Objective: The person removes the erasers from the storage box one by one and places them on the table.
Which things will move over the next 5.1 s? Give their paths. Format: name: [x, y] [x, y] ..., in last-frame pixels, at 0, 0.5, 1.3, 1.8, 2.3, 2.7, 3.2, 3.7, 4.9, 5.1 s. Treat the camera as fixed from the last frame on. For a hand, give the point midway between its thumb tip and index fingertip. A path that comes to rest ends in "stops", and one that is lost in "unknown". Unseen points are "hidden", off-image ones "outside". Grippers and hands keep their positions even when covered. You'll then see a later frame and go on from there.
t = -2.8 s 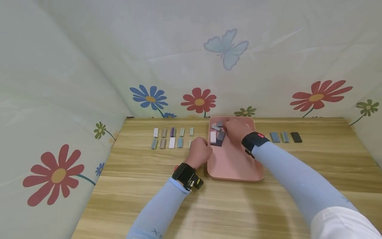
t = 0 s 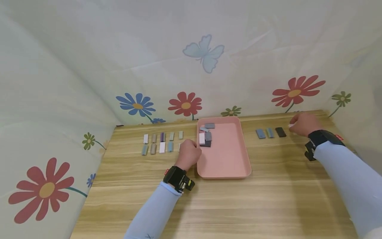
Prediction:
gray eraser: [209, 125] [209, 125] [209, 125] [208, 126] [206, 127] [205, 127] hidden hidden [290, 111] [305, 111]
right hand: [290, 126] [289, 128] [244, 114] [211, 129] [208, 132] [208, 130] [213, 132] [218, 138] [284, 116] [298, 116]

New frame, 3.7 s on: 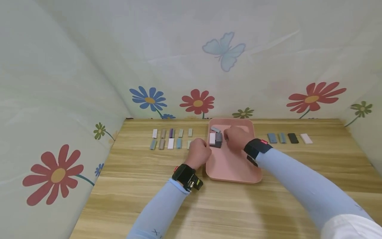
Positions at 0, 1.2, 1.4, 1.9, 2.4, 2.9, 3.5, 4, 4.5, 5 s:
gray eraser: hidden [307, 117] [323, 117] hidden hidden hidden [319, 138] stops
right hand: [228, 139] [300, 122] [315, 123] [319, 130] [315, 133] [312, 128] [254, 116] [220, 126] [212, 127] [211, 128]

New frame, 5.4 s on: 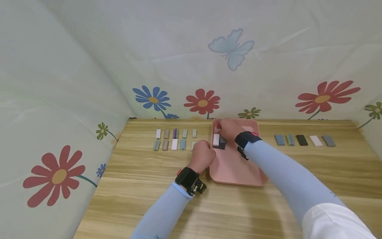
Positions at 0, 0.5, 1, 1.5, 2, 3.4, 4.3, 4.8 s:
light blue eraser: [218, 129] [229, 127] [275, 128] [285, 149] [284, 150] stops
right hand: [221, 130] [228, 127] [272, 129] [284, 147] [282, 148] [229, 137] [224, 138] [234, 142]

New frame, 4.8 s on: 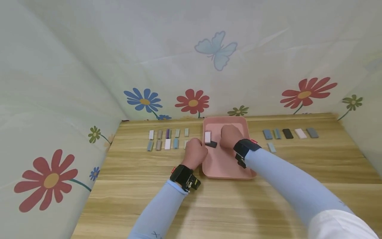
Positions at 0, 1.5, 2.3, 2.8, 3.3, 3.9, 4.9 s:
white eraser: [208, 137] [208, 137] [208, 137] [208, 137] [207, 135] [208, 136] [244, 130]
right hand: [224, 139] [279, 143] [258, 129] [217, 133] [211, 134] [208, 137] [244, 132]

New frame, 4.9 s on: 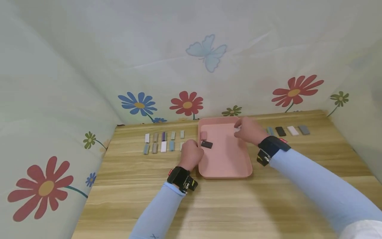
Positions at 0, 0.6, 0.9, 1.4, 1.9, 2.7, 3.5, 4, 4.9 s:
white eraser: [238, 129] [297, 138] [289, 140] [288, 141] [289, 144] stops
black eraser: [207, 144] [207, 144] [207, 144] [207, 144] [207, 144] [204, 143] [204, 143] [213, 149] [299, 130]
right hand: [238, 131] [292, 139] [286, 140] [284, 140] [280, 135] [209, 142] [207, 142] [215, 148] [296, 131]

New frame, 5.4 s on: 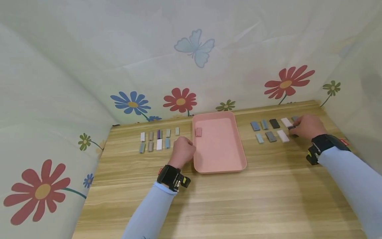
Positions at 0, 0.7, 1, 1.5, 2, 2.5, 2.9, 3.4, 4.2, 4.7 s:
pink eraser: [198, 132] [198, 132] [198, 132] [198, 132] [198, 132] [204, 132] [209, 132] [216, 133] [296, 120] [303, 126]
right hand: [291, 129] [290, 131] [288, 129] [232, 119] [202, 129] [200, 128] [206, 134] [218, 138] [292, 120] [301, 128]

